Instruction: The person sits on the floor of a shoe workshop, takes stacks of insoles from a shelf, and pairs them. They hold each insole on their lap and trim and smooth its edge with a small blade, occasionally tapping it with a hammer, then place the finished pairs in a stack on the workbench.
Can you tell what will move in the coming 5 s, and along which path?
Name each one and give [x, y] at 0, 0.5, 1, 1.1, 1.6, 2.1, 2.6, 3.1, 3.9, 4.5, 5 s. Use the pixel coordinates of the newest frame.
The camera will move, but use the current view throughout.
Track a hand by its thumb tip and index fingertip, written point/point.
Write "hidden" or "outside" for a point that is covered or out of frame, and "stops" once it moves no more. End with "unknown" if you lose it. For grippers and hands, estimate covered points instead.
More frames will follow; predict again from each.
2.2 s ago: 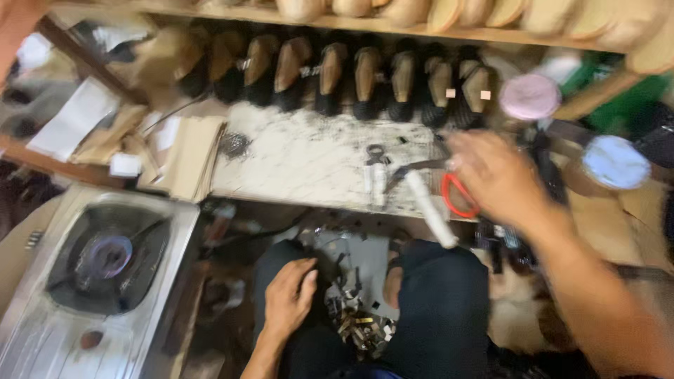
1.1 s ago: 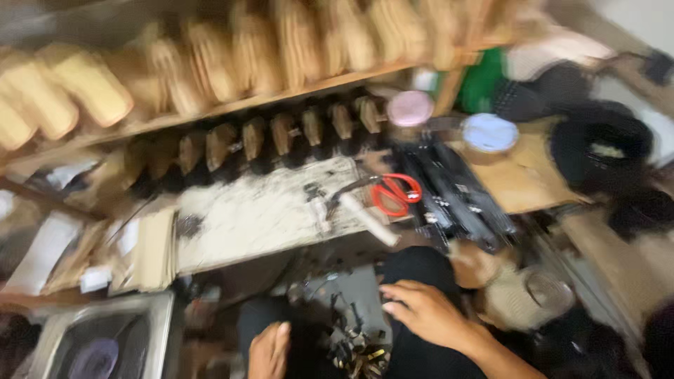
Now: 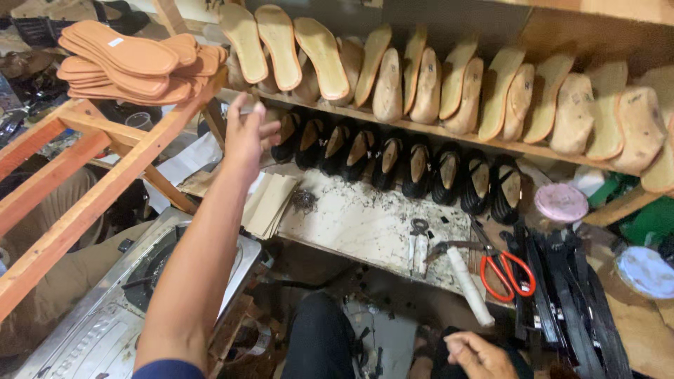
stack of tan insoles with orange edges: [282, 51] [295, 51] [301, 68] [303, 67] [313, 109] [341, 273] [378, 301] [349, 337] outside outside outside
left hand: [260, 105]/[249, 95] [272, 64]/[260, 49] [310, 85]/[308, 81] [319, 85]/[317, 78] [316, 150]/[311, 128] [351, 313]/[348, 286] [348, 356]/[347, 324] outside/[356, 372] outside outside/[370, 371] outside
right hand: [449, 340]/[446, 344] [415, 351]/[417, 339] [345, 160]/[352, 124] [337, 140]/[347, 102] [379, 185]/[394, 154] [394, 327]/[409, 316] [461, 369]/[478, 337] outside outside [501, 363]/[501, 339] [484, 235]/[502, 206]

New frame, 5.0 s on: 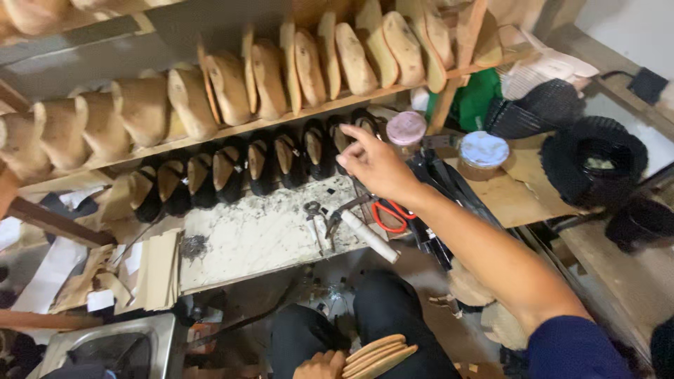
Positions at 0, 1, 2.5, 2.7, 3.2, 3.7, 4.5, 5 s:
stack of tan insoles with orange edges: [379, 358] hidden [335, 355] stops
stack of tan insoles with orange edges: [377, 44] [300, 64] [350, 33] [365, 39] [365, 40] [379, 38] [335, 42] [315, 44]
left hand: [351, 363]/[342, 359] [331, 330]/[328, 303] [336, 334]/[335, 319] [325, 314]/[323, 298] [283, 170]/[270, 145] [220, 114]/[217, 105] [256, 121]/[247, 85] [240, 107]/[227, 80]
right hand: [341, 161]/[344, 129] [303, 103]/[298, 87] [405, 73]/[414, 48] [402, 65]/[408, 38] [382, 72]/[394, 41] [380, 71]/[380, 38] [330, 77]/[324, 42] [282, 104]/[289, 52]

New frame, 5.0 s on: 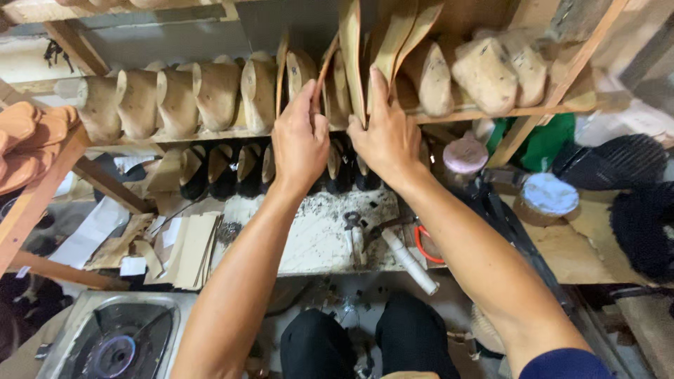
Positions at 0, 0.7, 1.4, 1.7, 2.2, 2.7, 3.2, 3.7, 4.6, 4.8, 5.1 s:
stack of tan insoles with orange edges: [411, 376] [411, 376] [411, 376] [411, 376] [411, 376] [411, 376] [411, 376] [411, 376] [307, 312] [332, 308] [373, 347]
stack of tan insoles with orange edges: [384, 55] [419, 184] [331, 281] [286, 221] [291, 206] [309, 237] [307, 242] [280, 224] [272, 238] stops
single tan insole: [281, 74] [281, 74] [281, 74] [281, 74] [281, 74] [281, 74] [281, 74] [281, 74] [332, 296] [352, 317] hidden
left hand: [316, 113]/[311, 82] [326, 244]/[316, 205] [340, 305]/[341, 293] [285, 272]/[272, 246] [300, 254]/[281, 234] [293, 268]/[278, 247] [290, 269]/[278, 245] [274, 251]/[250, 237] [305, 324]/[311, 306] [339, 329]/[329, 303] [368, 370]/[356, 315]
right hand: [358, 116]/[381, 64] [411, 271]/[445, 232] [343, 355]/[356, 302] [384, 351]/[387, 313] [414, 364]/[414, 336] [378, 310]/[379, 281] [321, 227]/[333, 200] [292, 182]/[297, 148] [367, 357]/[377, 323] outside/[355, 371] [374, 362]/[395, 320]

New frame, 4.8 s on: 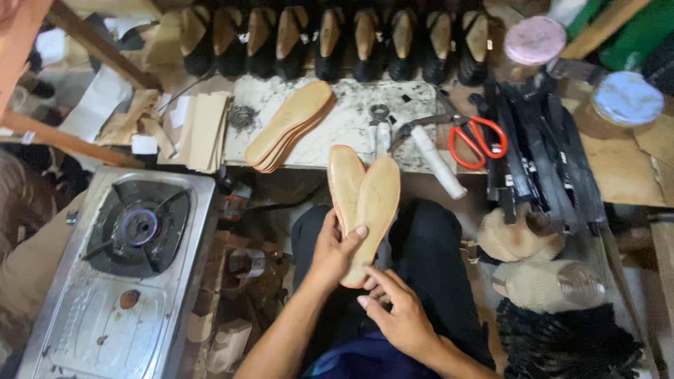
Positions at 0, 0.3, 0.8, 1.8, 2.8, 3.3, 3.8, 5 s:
stack of tan insoles with orange edges: [352, 205] [396, 246] [373, 217] [328, 135] [328, 135] [328, 135] [328, 135] [308, 118]
stack of tan insoles with orange edges: [290, 126] [290, 126] [296, 110] [261, 127] stops
wooden shoe last: outside outside outside outside outside outside [401, 227] [366, 241]
left hand: [358, 226]/[348, 201] [385, 265]/[377, 214] [300, 163]/[299, 137] [306, 221]/[307, 200] [354, 248]/[355, 239] [350, 250]/[352, 240] [418, 255]/[390, 202] [281, 167]/[279, 149]
right hand: [366, 298]/[369, 264] [390, 259]/[418, 223] [381, 220]/[410, 181] [378, 135]/[392, 104] outside outside [467, 244]/[470, 221] [328, 156]/[325, 141]

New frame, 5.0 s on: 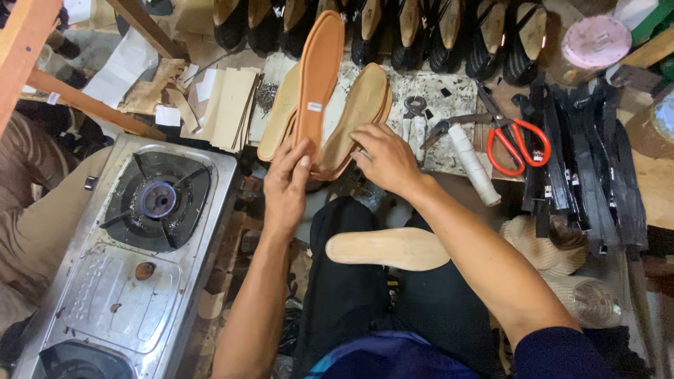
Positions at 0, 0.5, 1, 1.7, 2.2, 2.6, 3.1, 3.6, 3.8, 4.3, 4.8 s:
stack of tan insoles with orange edges: [342, 114] [364, 113] [361, 121] stops
wooden shoe last: [388, 248] [388, 248] [388, 248] [390, 248] [384, 239] [403, 244] [401, 240] [394, 248] [389, 258] [374, 276] [391, 255]
single tan insole: hidden hidden hidden [394, 244] [415, 236] [402, 241] [391, 237] [386, 246] [391, 266] [385, 284] [399, 255]
left hand: [307, 162]/[307, 142] [339, 189]/[336, 161] [286, 156]/[270, 135] [380, 276]/[385, 249] [357, 256]/[348, 223] [357, 257]/[349, 223] [354, 253]/[345, 215] [357, 247]/[353, 233] [339, 268]/[336, 252] [329, 286]/[329, 266] [352, 253]/[347, 239]
right hand: [356, 155]/[356, 138] [399, 126]/[401, 115] [450, 223]/[448, 213] [423, 272]/[425, 251] [425, 254]/[428, 240] [387, 256]/[387, 241] [376, 249]/[376, 234] [395, 260]/[396, 239] [447, 271]/[450, 241] [438, 294]/[441, 269] [455, 246]/[460, 229]

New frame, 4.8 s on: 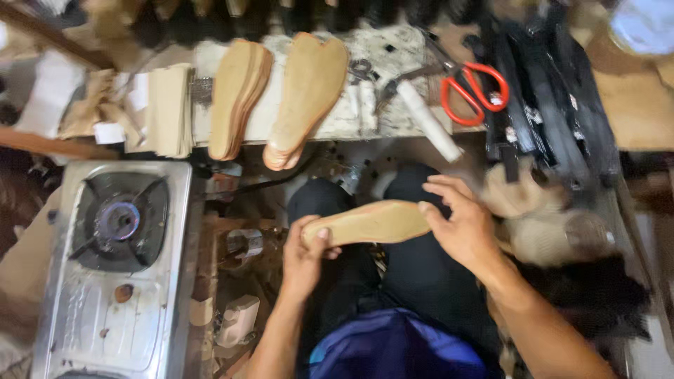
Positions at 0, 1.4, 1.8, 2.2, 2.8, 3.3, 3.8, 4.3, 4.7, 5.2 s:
stack of tan insoles with orange edges: [307, 97] [307, 97] [313, 74] [325, 71] stops
stack of tan insoles with orange edges: [238, 98] [238, 98] [238, 98] [232, 75] [269, 65] [285, 80] stops
wooden shoe last: [369, 224] [371, 222] [381, 220] [384, 217] [382, 212] [375, 207] [381, 207] [381, 207] [372, 222] [380, 216]
single tan insole: [369, 224] [357, 215] [364, 213] [367, 212] [360, 208] [350, 205] [359, 204] [360, 203] [357, 218] [366, 215]
left hand: [323, 231]/[318, 218] [327, 220]/[323, 210] [326, 219]/[323, 209] [328, 217]/[323, 206] [324, 214]/[319, 203] [316, 209]/[312, 200] [321, 207]/[317, 198] [322, 208]/[317, 198] [328, 218]/[323, 207] [330, 219]/[325, 206]
right hand: [421, 204]/[424, 185] [200, 90]/[194, 65] [272, 130]/[283, 119] [233, 147]/[195, 128] [227, 128]/[205, 102] [238, 85]/[229, 73] [230, 79]/[235, 74] [225, 79]/[231, 77] [341, 199]/[345, 198] [344, 206]/[346, 203]

